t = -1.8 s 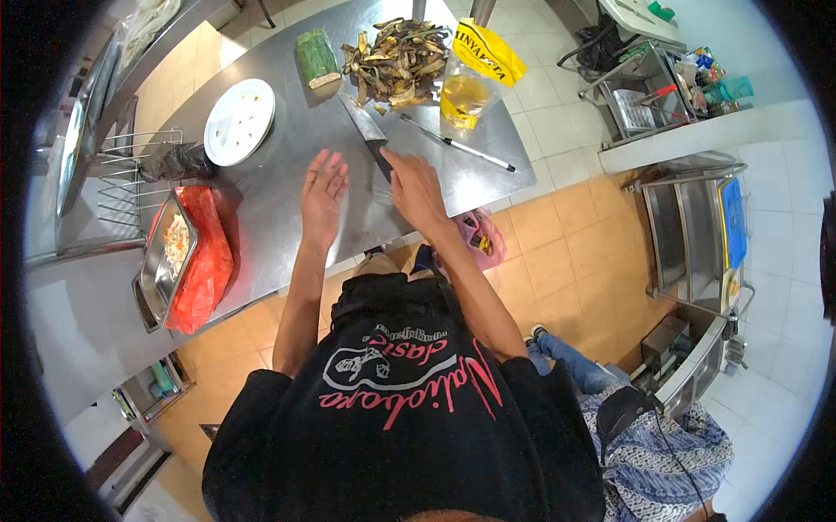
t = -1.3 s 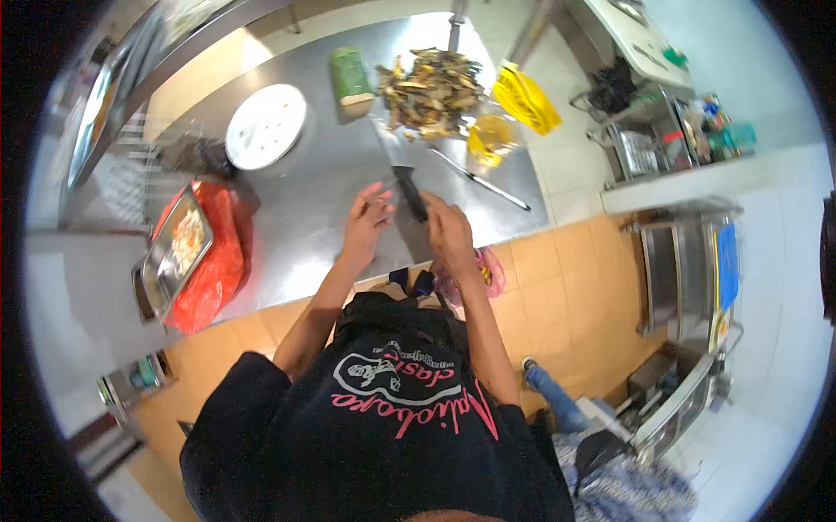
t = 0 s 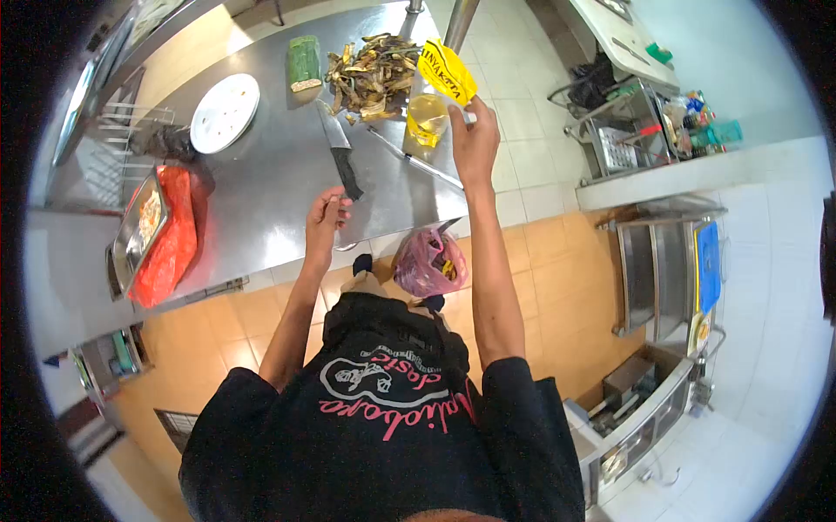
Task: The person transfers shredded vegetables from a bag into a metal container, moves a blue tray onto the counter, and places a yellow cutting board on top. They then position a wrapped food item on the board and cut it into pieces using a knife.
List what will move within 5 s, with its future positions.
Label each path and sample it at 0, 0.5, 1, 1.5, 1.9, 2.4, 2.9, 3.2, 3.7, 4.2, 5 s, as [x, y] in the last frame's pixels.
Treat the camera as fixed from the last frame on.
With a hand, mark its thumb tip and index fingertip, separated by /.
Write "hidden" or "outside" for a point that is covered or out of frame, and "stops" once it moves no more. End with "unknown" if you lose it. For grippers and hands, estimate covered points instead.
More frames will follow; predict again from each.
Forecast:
left hand: [337, 196]/[345, 189] [423, 213]/[428, 204] [533, 248]/[536, 240] [612, 248]/[610, 242] [656, 223]/[652, 219] [697, 235]/[695, 233] [702, 248]/[699, 246] [711, 247]/[711, 246] [711, 243]/[710, 241] [696, 231]/[697, 221] [694, 228]/[690, 218]
right hand: [458, 107]/[467, 101] [488, 228]/[486, 220] [584, 267]/[581, 257] [655, 278]/[655, 271] [689, 252]/[689, 246] [711, 256]/[710, 252] [720, 263]/[719, 261] [725, 265]/[724, 262] [730, 279]/[730, 275] [721, 291]/[722, 289] [698, 300]/[697, 303]

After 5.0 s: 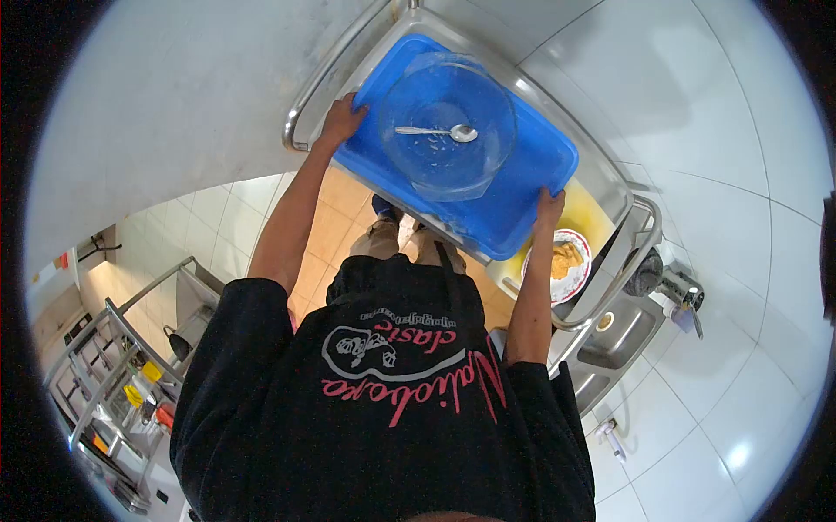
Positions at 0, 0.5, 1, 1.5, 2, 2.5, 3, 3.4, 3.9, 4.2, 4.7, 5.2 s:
blue plastic tray: [455, 147] [455, 147] [455, 147] [454, 144] [454, 139] [450, 139] [444, 146] [440, 148] [437, 147] [437, 147] [436, 146] [423, 162]
yellow plastic tray: hidden hidden hidden [456, 222] [475, 226] [480, 225] [483, 228] [481, 230] hidden hidden hidden hidden
clear glass bowl with spoon: [447, 127] [447, 127] [447, 127] [434, 123] [437, 125] [438, 126] [431, 138] [426, 138] [425, 134] [428, 134] [421, 135] [453, 99]
left hand: [368, 103]/[357, 90] [362, 106]/[355, 93] [356, 110]/[350, 99] [355, 114]/[350, 103] [355, 127]/[349, 116] [352, 132]/[343, 118] [348, 152]/[336, 144] [341, 146]/[330, 136] [345, 130]/[337, 119] [344, 137]/[336, 122] [344, 157]/[329, 154] [331, 189]/[332, 186]
right hand: [541, 183]/[551, 182] [566, 177]/[553, 190] [541, 165]/[540, 175] [545, 161]/[548, 163] [548, 150]/[550, 154] [542, 157]/[549, 166] [539, 155]/[546, 157] [534, 161]/[543, 166] [529, 177]/[536, 181] [503, 146]/[519, 140] [466, 164]/[475, 142] [501, 138]/[507, 116]

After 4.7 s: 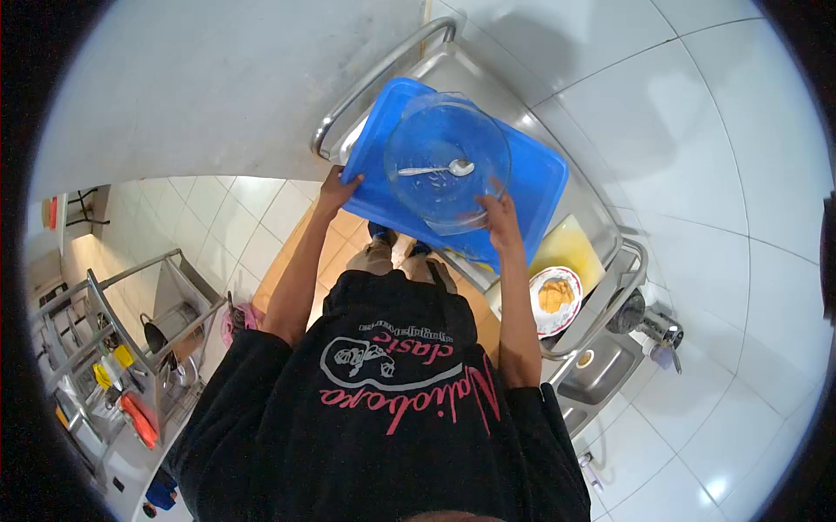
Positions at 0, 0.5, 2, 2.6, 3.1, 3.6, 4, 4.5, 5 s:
blue plastic tray: [452, 175] [440, 188] [431, 197] [432, 198] [434, 195] [433, 195] [434, 199] [433, 205] [427, 227]
clear glass bowl with spoon: [447, 162] [486, 133] [483, 76] stops
left hand: [363, 173]/[347, 168] [346, 201]/[344, 199] [338, 213]/[338, 216] [340, 207]/[339, 211] [343, 185]/[346, 190] [343, 190]/[348, 195] [342, 195]/[347, 200] [340, 208]/[342, 206] [327, 243]/[331, 236]
right hand: [481, 195]/[489, 176] [520, 174]/[524, 155] [534, 102]/[544, 100] [516, 209]/[522, 218] [519, 212]/[521, 220] [519, 210]/[521, 223] [519, 211]/[518, 222] [519, 218]/[520, 227] [526, 244]/[526, 243]

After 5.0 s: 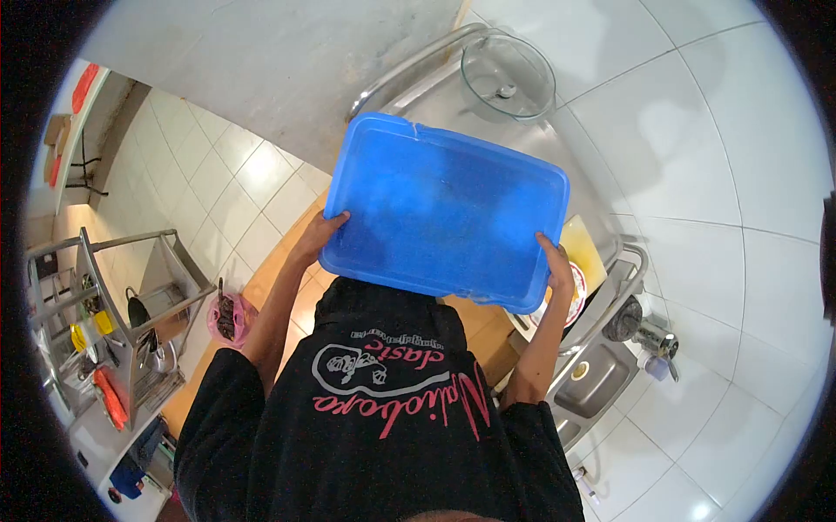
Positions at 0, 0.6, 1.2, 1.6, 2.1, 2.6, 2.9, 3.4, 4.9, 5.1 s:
blue plastic tray: [444, 211] [413, 219] [269, 292] [205, 331] [163, 352] [146, 384] [138, 392] [129, 399] [118, 383] [117, 380]
left hand: [348, 210]/[349, 208] [303, 229]/[308, 224] [208, 334]/[214, 323] [185, 381]/[186, 368] [168, 406]/[176, 398] [157, 426]/[162, 419] [149, 430]/[153, 423] [140, 427]/[143, 420] [122, 404]/[126, 398] [121, 401]/[123, 395]
right hand: [539, 231]/[536, 235] [533, 231]/[529, 229] [370, 262]/[380, 254] [241, 278]/[256, 268] [155, 289]/[168, 282] [134, 344]/[143, 338] [126, 359]/[135, 353] [116, 376]/[124, 368] [111, 369]/[117, 359] [112, 365]/[118, 356]

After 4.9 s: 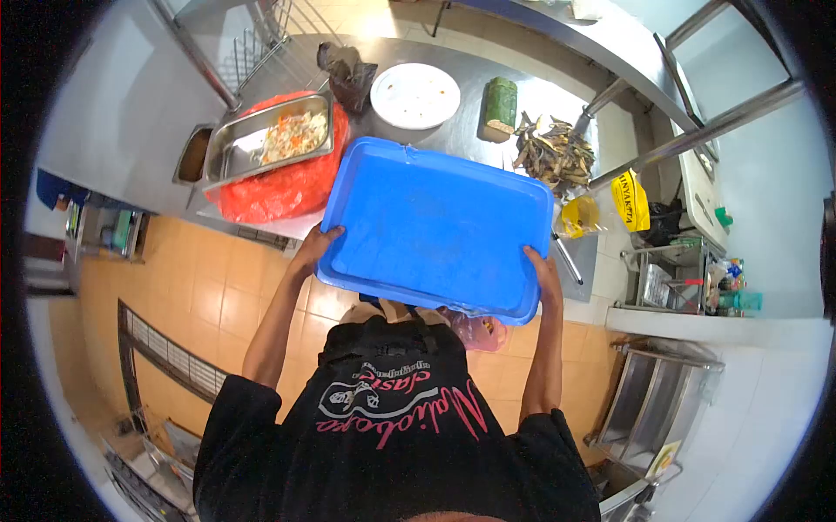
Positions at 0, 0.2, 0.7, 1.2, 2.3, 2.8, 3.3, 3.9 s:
blue plastic tray: [435, 230] [431, 218] [428, 222] [440, 216] [434, 211] [441, 203] stops
left hand: [343, 225]/[341, 221] [338, 215]/[339, 210] [331, 217]/[327, 210] [341, 211]/[335, 204] [341, 203]/[331, 193] [346, 200]/[341, 184] stops
right hand: [527, 246]/[524, 245] [518, 237]/[515, 238] [518, 237]/[513, 241] [531, 228]/[524, 228] [525, 223]/[521, 225] [530, 215]/[529, 213] [538, 217]/[536, 212] [539, 218]/[532, 214]

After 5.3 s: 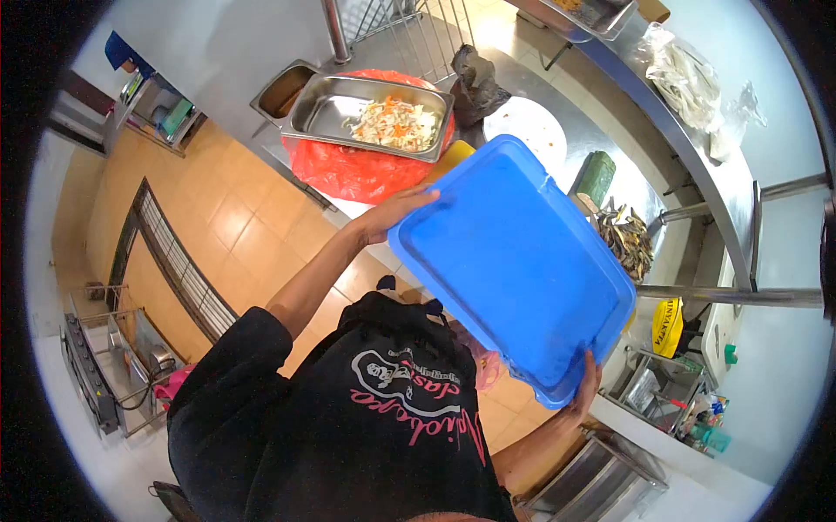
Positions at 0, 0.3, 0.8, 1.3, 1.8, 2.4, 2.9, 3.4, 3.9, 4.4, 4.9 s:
blue plastic tray: [515, 266] [524, 265] [511, 261] [501, 244] [506, 264] [515, 258] stops
steel pan of shredded vegetables: [370, 116] [370, 116] [369, 115] [382, 117] [454, 149] [534, 242] [538, 258] [615, 251] [631, 258] [704, 300] [766, 288]
left hand: [437, 192]/[447, 189] [387, 150]/[405, 156] [397, 134]/[404, 143] [387, 147]/[398, 147] [428, 182]/[433, 185] [487, 244]/[492, 233] [519, 213]/[515, 214] [502, 153]/[540, 182] [601, 158]/[602, 176] [707, 127]/[711, 176] [756, 191]/[739, 158]
right hand: [591, 347]/[590, 339] [583, 350]/[583, 341] [572, 336]/[571, 327] [572, 310]/[574, 303] [582, 304]/[594, 299] [619, 275]/[611, 259] [652, 257]/[633, 249] [692, 330]/[675, 306] [686, 406]/[711, 374] [690, 418]/[705, 413] [721, 391]/[742, 385]

